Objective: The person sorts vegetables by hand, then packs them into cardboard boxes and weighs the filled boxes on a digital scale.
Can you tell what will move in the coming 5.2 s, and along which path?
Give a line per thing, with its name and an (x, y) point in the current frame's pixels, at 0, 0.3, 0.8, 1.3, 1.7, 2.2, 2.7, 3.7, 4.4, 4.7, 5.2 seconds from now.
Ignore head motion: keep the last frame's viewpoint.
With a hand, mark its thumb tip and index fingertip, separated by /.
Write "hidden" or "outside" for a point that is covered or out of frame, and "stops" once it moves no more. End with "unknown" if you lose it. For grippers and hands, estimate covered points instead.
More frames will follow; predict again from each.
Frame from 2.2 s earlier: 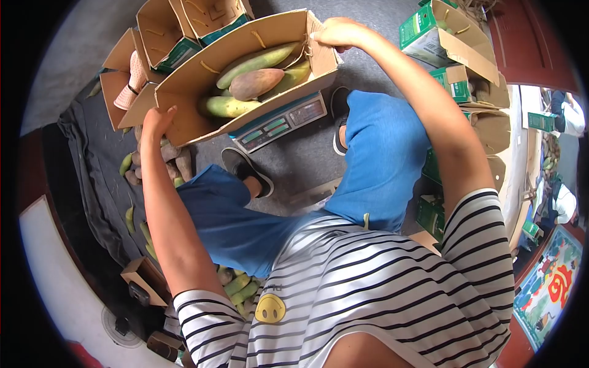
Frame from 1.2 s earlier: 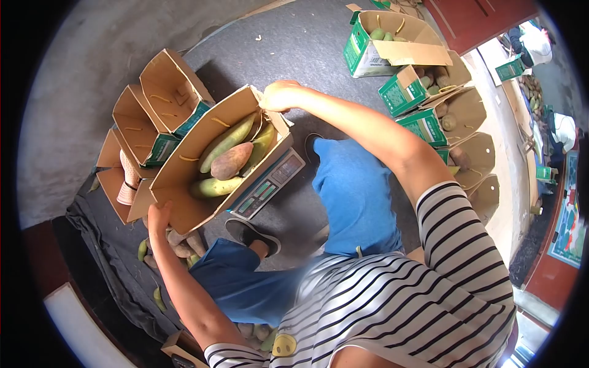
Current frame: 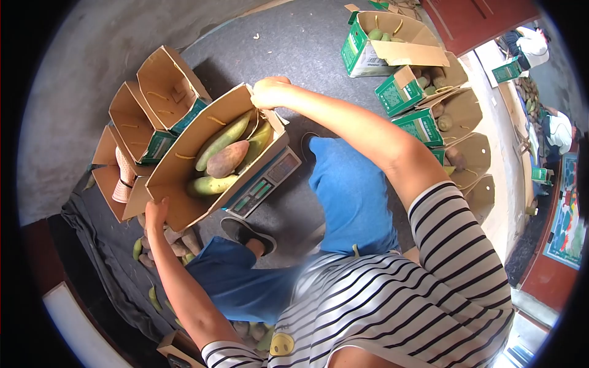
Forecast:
cardboard box of green and brown vegetables: (216, 156) (218, 155) (219, 157) (295, 88) (337, 42) (311, 45) stops
empty white and green cardboard box: (172, 89) (172, 89) (172, 89) (172, 89) (172, 89) (172, 89) (172, 89) (176, 174) (186, 186) (197, 174) (203, 175)
left hand: (166, 197)/(163, 197) (166, 196)/(164, 195) (163, 196)/(162, 199) (213, 76)/(199, 86) (320, 17)/(313, 12) (243, 191)/(235, 185) (235, 191)/(234, 187) (264, 208)/(263, 201) (270, 217)/(269, 203) (271, 213)/(268, 200) (286, 218)/(282, 199)
right hand: (261, 101)/(268, 102) (261, 101)/(268, 101) (256, 97)/(270, 99) (363, 75)/(362, 82) (365, 73)/(361, 81) (314, 108)/(323, 116) (183, 132)/(175, 120) (213, 131)/(210, 126) (221, 198)/(205, 182) (233, 184)/(233, 175) (243, 187)/(228, 186)

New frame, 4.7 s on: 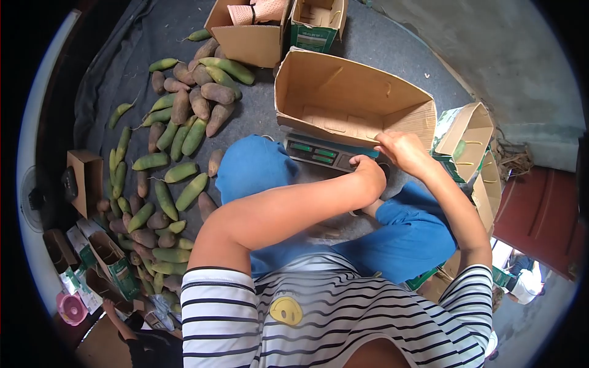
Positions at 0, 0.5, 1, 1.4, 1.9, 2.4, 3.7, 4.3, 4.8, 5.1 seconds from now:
empty white and green cardboard box: (354, 103) (354, 108) (388, 92) (424, 115) (425, 127) (419, 127) (421, 106) (394, 86) (374, 107) (373, 109)
left hand: (362, 193)/(365, 181) (361, 206)/(368, 191) (372, 201)/(365, 189) (415, 73)/(404, 57) (414, 37)/(397, 9) (400, 20)/(392, 8) (437, 100)/(403, 41) outside (402, 81)/(387, 47) (364, 136)/(371, 119)
right hand: (379, 148)/(386, 144) (376, 157)/(367, 142) (457, 106)/(457, 94) (490, 130)/(482, 120) (466, 123)/(454, 115) (455, 115)/(444, 109) (461, 117)/(449, 112) (465, 101)/(461, 100) (367, 137)/(374, 132) (448, 166)/(449, 156)

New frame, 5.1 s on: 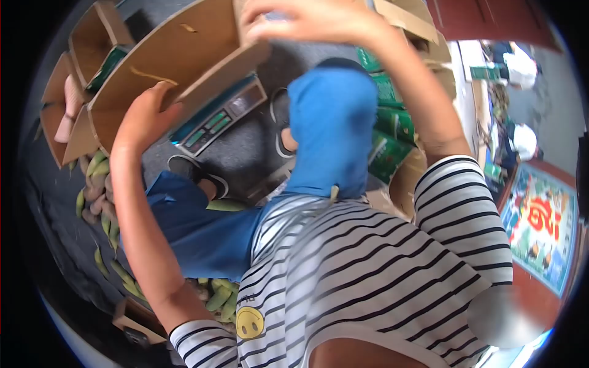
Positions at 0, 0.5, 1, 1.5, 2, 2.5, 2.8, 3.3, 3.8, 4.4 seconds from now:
empty white and green cardboard box: (175, 69) (187, 68) (180, 62) (168, 65) (160, 74) (174, 70) (171, 78) (166, 81) (175, 65) (190, 63)
empty green cardboard box with torn flap: hidden (388, 166) (341, 80) (336, 69) outside outside outside (151, 2) stops
left hand: (176, 108)/(171, 85) (184, 112)/(179, 105) (181, 111)/(176, 106) (180, 113)/(172, 110) (179, 117)/(174, 116) (185, 118)/(189, 116) (193, 115)/(198, 113) (193, 117)/(198, 114) (187, 112)/(190, 109) (198, 112)/(192, 106)
right hand: (256, 36)/(257, 22) (401, 162)/(401, 146) (364, 46)/(372, 33) (327, 110)/(329, 106) (420, 41)/(427, 28) outside outside (148, 26)/(142, 25) (183, 65)/(165, 65) (299, 56)/(292, 48)

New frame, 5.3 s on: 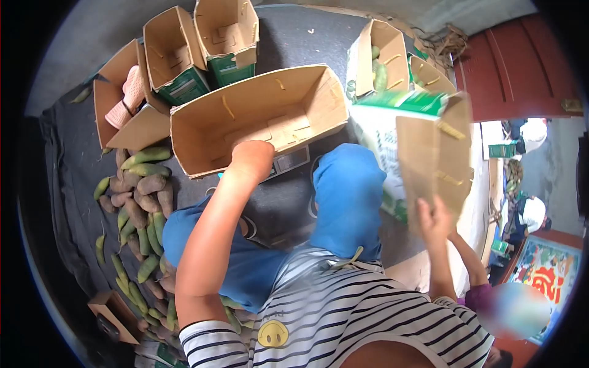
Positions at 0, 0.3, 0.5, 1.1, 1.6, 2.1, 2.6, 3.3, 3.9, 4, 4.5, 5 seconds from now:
empty white and green cardboard box: (260, 120) (256, 121) (256, 120) (252, 122) (256, 118) (262, 115) (268, 118) (279, 116) (276, 119) (274, 118) (264, 116) (264, 115)
empty green cardboard box with yellow handles: (414, 155) (448, 35) (351, 1) (286, 22) (291, 24) (283, 24) (287, 28) stops
empty white-sided cardboard box: (446, 168) (446, 168) (446, 168) (446, 168) (446, 168) (446, 168) (446, 168) (446, 168) (399, 207) (399, 204) (414, 194) outside
left hand: (264, 162)/(261, 159) (262, 161)/(263, 160) (262, 163)/(264, 160) (268, 162)/(269, 160) (266, 160)/(267, 158) (265, 157)/(267, 153) (262, 157)/(264, 154) (275, 158)/(269, 151) (273, 157)/(268, 151) (273, 158)/(268, 153) (269, 159)/(267, 155) (268, 155)/(269, 150)
right hand: (422, 201)/(427, 195) (455, 52)/(455, 63) outside (279, 56)/(277, 35) (288, 53)/(287, 46) (289, 54)/(284, 44) (344, 81)/(337, 70) (392, 187)/(391, 180) (377, 237)/(387, 229) (374, 239)/(379, 232) (407, 222)/(411, 225) (358, 14)/outside

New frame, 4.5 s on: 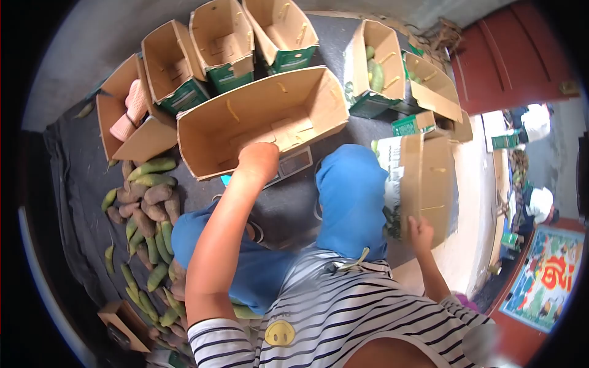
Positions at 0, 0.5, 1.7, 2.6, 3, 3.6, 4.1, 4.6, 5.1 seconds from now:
cardboard box of green and brown vegetables: (374, 69) (374, 69) (391, 101) (419, 231) (424, 242) stops
empty white and green cardboard box: (262, 121) (262, 120) (273, 115) (281, 123) (285, 123) (288, 122) (288, 124) (284, 123) (283, 115)
empty white-sided cardboard box: (416, 189) outside (227, 17) stops
green cardboard box of mixed vegetables: (425, 124) (425, 124) (425, 124) (425, 124) (425, 124) (435, 132) (435, 150) (434, 201) (429, 211)
left hand: (270, 162)/(267, 159) (268, 158)/(269, 153) (273, 159)/(269, 152) (273, 159)/(271, 145) (276, 163)/(276, 152) (277, 159)/(275, 151) (279, 163)/(279, 155) (275, 164)/(274, 155) (278, 159)/(277, 150)
right hand: (411, 218)/(415, 220) (343, 15)/outside (404, 154)/(404, 154) (423, 246)/(420, 249) (439, 258)/(439, 261) (442, 147)/(441, 145) (442, 176)/(441, 176) (440, 216)/(440, 216) (428, 97)/(428, 88)

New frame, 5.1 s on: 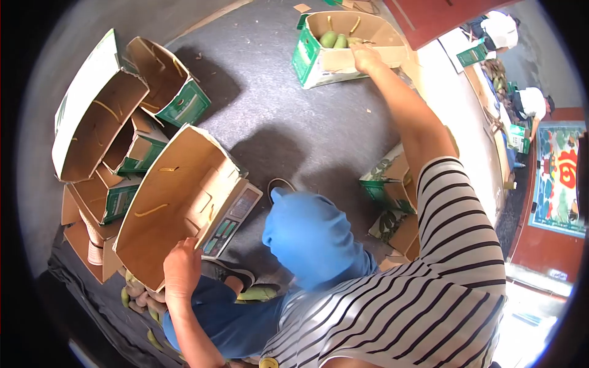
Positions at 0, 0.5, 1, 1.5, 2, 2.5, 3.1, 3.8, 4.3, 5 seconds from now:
empty white and green cardboard box: (179, 204) (179, 205) (183, 209) (166, 220) (162, 229) (152, 238) (153, 260) (152, 251) (151, 247) (150, 246)
vegetable box with long flap: (348, 48) (353, 67) (386, 141) (366, 201) (366, 201) hidden hidden hidden hidden hidden
green vegetable: hidden hidden hidden hidden hidden hidden hidden hidden (250, 354) (161, 300)
left hand: (198, 253)/(194, 244) (198, 254)/(195, 245) (200, 254)/(195, 246) (197, 261)/(181, 246) (186, 259)/(185, 251) (183, 249)/(169, 236) (159, 235)/(147, 223) (191, 345)/(181, 345) (253, 347)/(258, 357) (158, 301)/(139, 299)
right hand: (356, 56)/(353, 45) (375, 95)/(377, 93) (412, 167)/(407, 164) (319, 193)/(304, 181) (203, 237)/(195, 231) (192, 241)/(184, 227) (194, 270)/(172, 261) (189, 258)/(175, 250) (186, 247)/(181, 248) (185, 250)/(180, 250)

